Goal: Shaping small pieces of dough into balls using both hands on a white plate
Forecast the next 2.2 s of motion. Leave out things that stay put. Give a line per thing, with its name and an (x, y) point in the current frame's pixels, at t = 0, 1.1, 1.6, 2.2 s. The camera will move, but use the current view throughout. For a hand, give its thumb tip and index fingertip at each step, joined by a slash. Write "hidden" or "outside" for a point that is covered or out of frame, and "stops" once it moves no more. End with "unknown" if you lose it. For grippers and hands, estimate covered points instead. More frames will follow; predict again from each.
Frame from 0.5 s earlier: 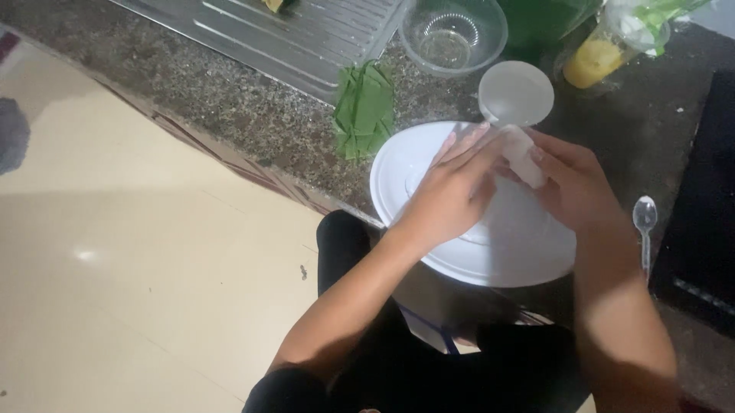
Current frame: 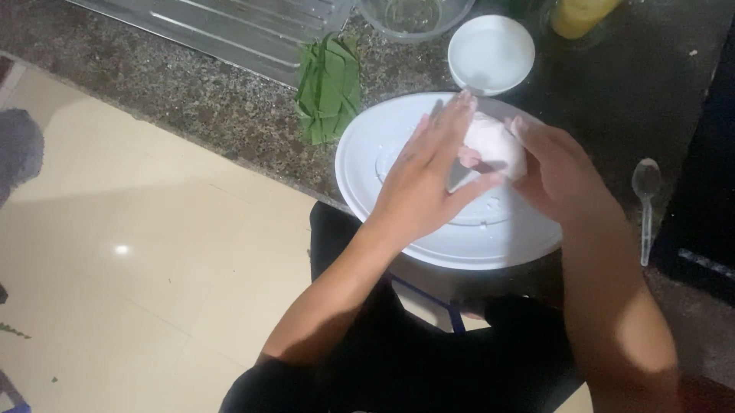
white dough piece: (494, 146) hidden (463, 134) (475, 139)
left hand: (499, 182)/(473, 104) (487, 131)/(472, 122) (486, 113)/(468, 130) (557, 192)/(516, 107)
right hand: (517, 124)/(483, 123) (497, 150)/(453, 145) (489, 127)/(460, 131) (496, 125)/(466, 124)

